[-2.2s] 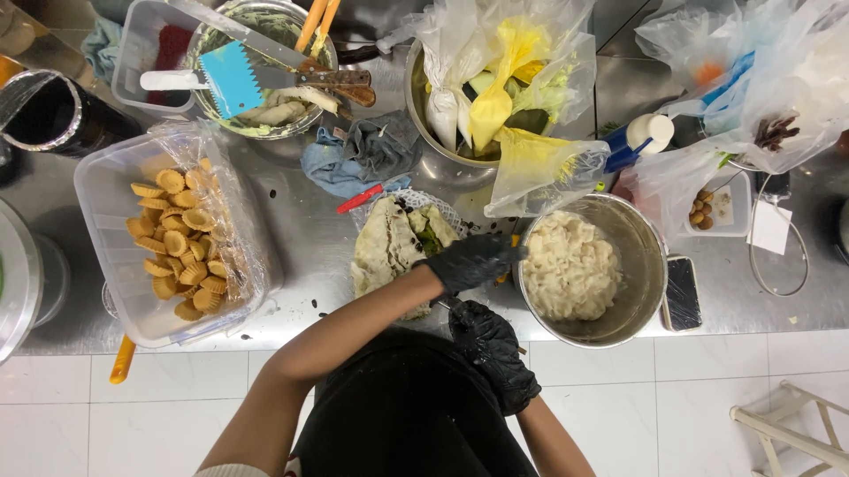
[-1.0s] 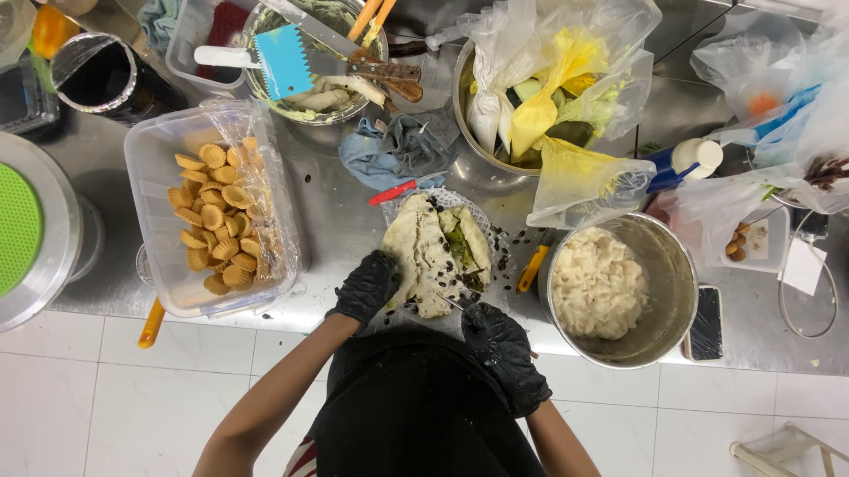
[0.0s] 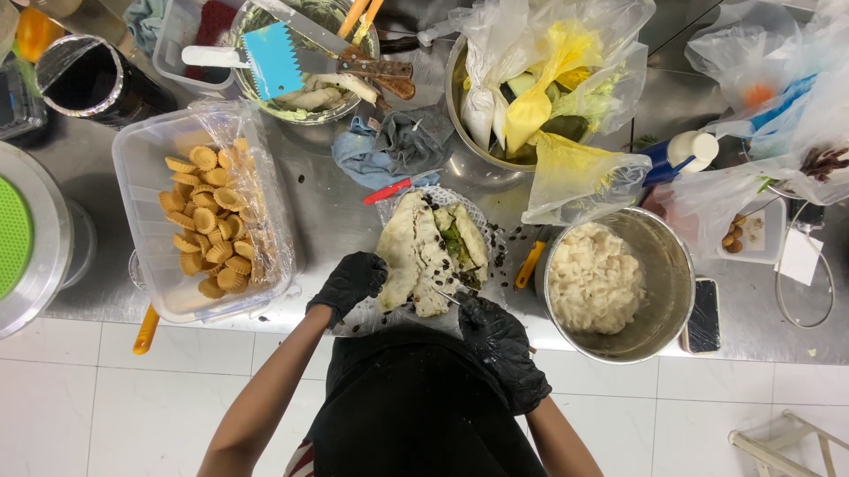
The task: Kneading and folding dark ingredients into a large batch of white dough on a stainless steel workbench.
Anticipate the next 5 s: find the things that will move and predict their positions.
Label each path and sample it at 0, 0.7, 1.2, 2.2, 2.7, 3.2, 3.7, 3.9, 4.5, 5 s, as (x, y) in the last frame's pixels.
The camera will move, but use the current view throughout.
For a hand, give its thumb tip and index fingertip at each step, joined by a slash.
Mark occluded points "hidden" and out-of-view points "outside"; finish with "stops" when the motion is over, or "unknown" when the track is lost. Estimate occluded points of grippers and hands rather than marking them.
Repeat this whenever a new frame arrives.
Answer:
small thin metal utensil: (447, 297) (448, 286) (455, 293) (454, 289) (454, 290) (452, 291) (453, 293) (456, 292) (470, 291) (468, 297)
small piece of white pulp: hidden (432, 269) (438, 276) (446, 274) (447, 273) (444, 277) (446, 280) (446, 277) (413, 270) hidden
left hand: (383, 272)/(385, 274) (418, 281)/(423, 271) (426, 282)/(428, 280) (432, 282)/(439, 279) (430, 280)/(437, 277) (420, 279)/(429, 276) (423, 281)/(431, 280) (425, 280)/(434, 277) (434, 277)/(430, 256) (567, 279)/(584, 281)
right hand: (470, 322)/(465, 307) (465, 315)/(463, 298) (476, 329)/(475, 305) (472, 325)/(468, 296) (468, 329)/(467, 291) (466, 327)/(460, 299) (467, 326)/(463, 295) (467, 318)/(466, 296) (480, 319)/(479, 301) (486, 339)/(479, 321)

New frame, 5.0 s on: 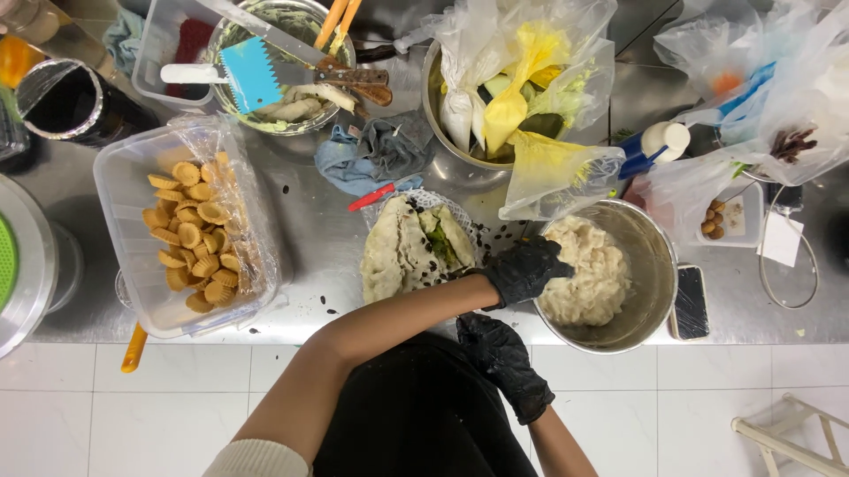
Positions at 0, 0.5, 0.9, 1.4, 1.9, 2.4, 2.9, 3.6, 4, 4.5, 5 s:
small thin metal utensil: (455, 297) (453, 304) (431, 303) (435, 303) (442, 306) (448, 309) (429, 306) (435, 305) (438, 303) (436, 281) (446, 283)
small piece of white pulp: hidden hidden hidden hidden hidden hidden hidden hidden hidden (413, 245) (438, 262)
left hand: (551, 274)/(567, 274) (401, 261)/(402, 249) (374, 280)/(374, 268) (359, 256)/(358, 248) (519, 288)/(547, 276) (522, 264)/(542, 254) (387, 270)/(375, 256) (369, 264)/(368, 254) (367, 261)/(369, 248) (394, 245)/(410, 230) (418, 274)/(422, 256)
right hand: (475, 338)/(468, 321) (469, 333)/(468, 315) (455, 320)/(445, 321) (458, 319)/(448, 319) (459, 334)/(450, 324) (467, 329)/(458, 325) (450, 323)/(441, 325) (455, 322)/(446, 325) (456, 323)/(452, 322) (449, 311)/(444, 284) (459, 319)/(452, 291)

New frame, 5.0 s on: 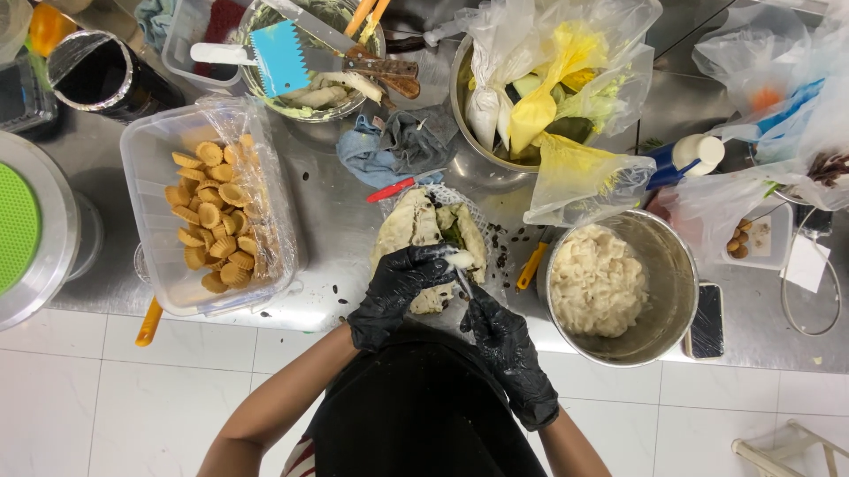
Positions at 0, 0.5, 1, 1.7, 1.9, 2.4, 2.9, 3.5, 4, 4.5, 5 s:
small thin metal utensil: (464, 282) (464, 293) (466, 304) (464, 307) (465, 306) (482, 283) (478, 287) (473, 291) (470, 293) (467, 294) (521, 305)
small piece of white pulp: (459, 260) (465, 278) (455, 285) (447, 283) (447, 282) (442, 257) (592, 300) hidden hidden hidden hidden
left hand: (438, 271)/(443, 253) (446, 282)/(456, 269) (452, 294)/(471, 254) (433, 293)/(443, 282) (431, 294)/(442, 283) (435, 270)/(439, 255) (590, 322)/(603, 291) (530, 264)/(556, 254) (572, 312)/(603, 294) (514, 254)/(544, 242) (539, 281)/(567, 262)
right hand: (475, 318)/(470, 290) (479, 323)/(472, 306) (493, 319)/(474, 314) (483, 319)/(466, 323) (488, 317)/(472, 318) (507, 300)/(498, 290) (484, 326)/(484, 309) (482, 317)/(478, 302) (468, 321)/(469, 313) (498, 327)/(481, 300) (554, 331)/(537, 319)

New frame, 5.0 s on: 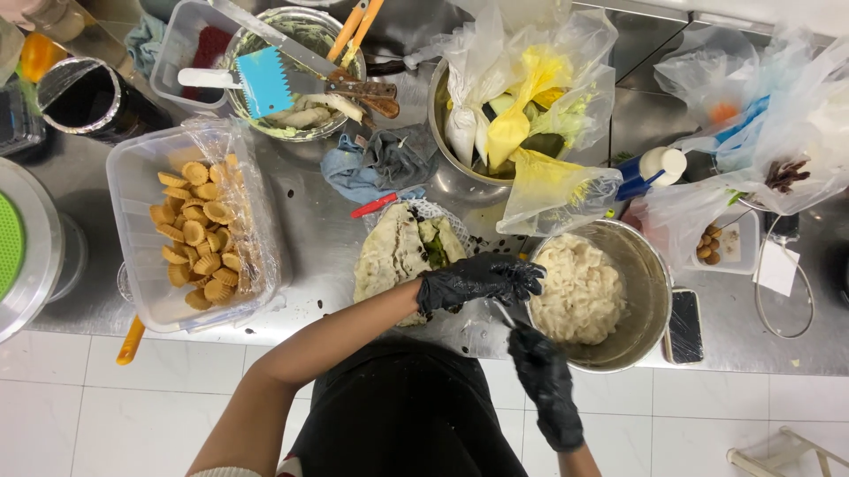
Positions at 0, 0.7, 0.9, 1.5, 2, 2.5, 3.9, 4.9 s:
small thin metal utensil: (504, 314) (586, 305) (576, 315) (512, 307) (438, 312) (419, 308) (434, 302) (432, 302)
left hand: (515, 289)/(542, 270) (539, 307)/(559, 288) (508, 284)/(533, 286) (369, 277)/(361, 268) (373, 271)/(372, 269) (363, 284)/(365, 288) (400, 292)/(409, 283) (407, 291)/(411, 276)
right hand: (537, 339)/(520, 327) (581, 334)/(589, 315) (580, 334)/(584, 325) (530, 339)/(528, 314) (457, 335)/(453, 323) (438, 332)/(436, 315) (451, 329)/(446, 315) (445, 324)/(440, 317)

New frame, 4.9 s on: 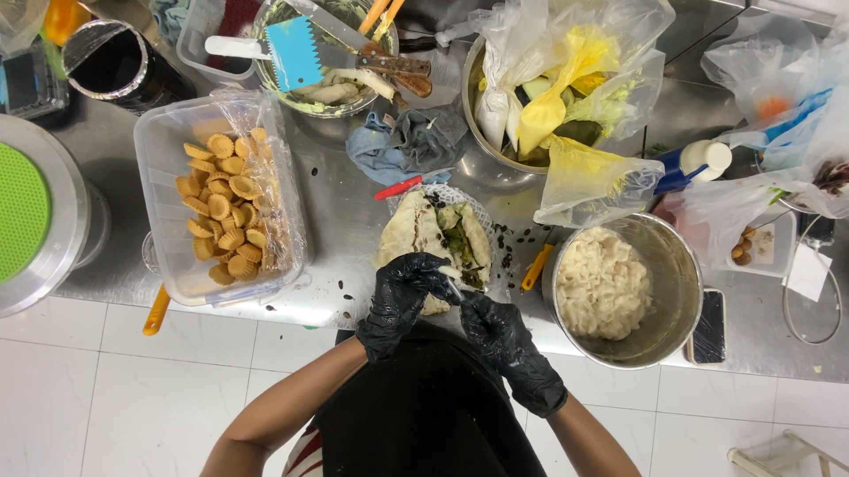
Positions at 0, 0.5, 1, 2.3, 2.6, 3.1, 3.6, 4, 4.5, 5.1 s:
small thin metal utensil: (456, 291) (454, 296) (481, 291) (480, 283) (479, 284) (475, 285) (464, 288) stops
small piece of white pulp: (450, 272) (450, 273) (463, 258) (597, 309) hidden hidden hidden hidden hidden hidden
left hand: (433, 279)/(439, 264) (433, 275)/(436, 270) (444, 271)/(449, 258) (607, 326)/(611, 294) (598, 288)/(609, 280) (391, 261)/(381, 249) (386, 255)/(386, 233) (392, 257)/(397, 239) (392, 262)/(402, 251) (388, 257)/(393, 247)
right hand: (468, 314)/(463, 307) (463, 319)/(453, 312) (489, 323)/(481, 307) (486, 311)/(497, 295) (492, 316)/(502, 298) (479, 301)/(480, 287) (469, 306)/(471, 290) stops

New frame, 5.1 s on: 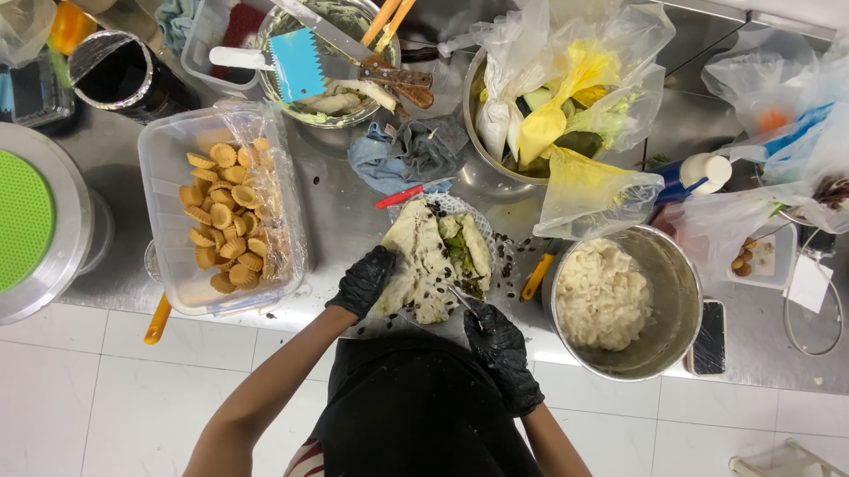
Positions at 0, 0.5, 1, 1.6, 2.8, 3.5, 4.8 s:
small thin metal utensil: (462, 298) (465, 299) (466, 299) (463, 276) (467, 317) (474, 313) (465, 310)
small piece of white pulp: hidden hidden hidden (460, 252) (453, 293) (454, 279) hidden
left hand: (388, 265)/(393, 255) (391, 256)/(389, 252) (386, 241)/(385, 234) (437, 260)/(444, 255) (449, 311)/(459, 299) (455, 290)/(462, 284) (395, 263)/(382, 253)
right hand: (468, 319)/(470, 301) (471, 322)/(472, 309) (475, 323)/(476, 305) (471, 306)/(467, 284) (531, 314)/(495, 313) (503, 331)/(492, 311) (478, 340)/(478, 324)

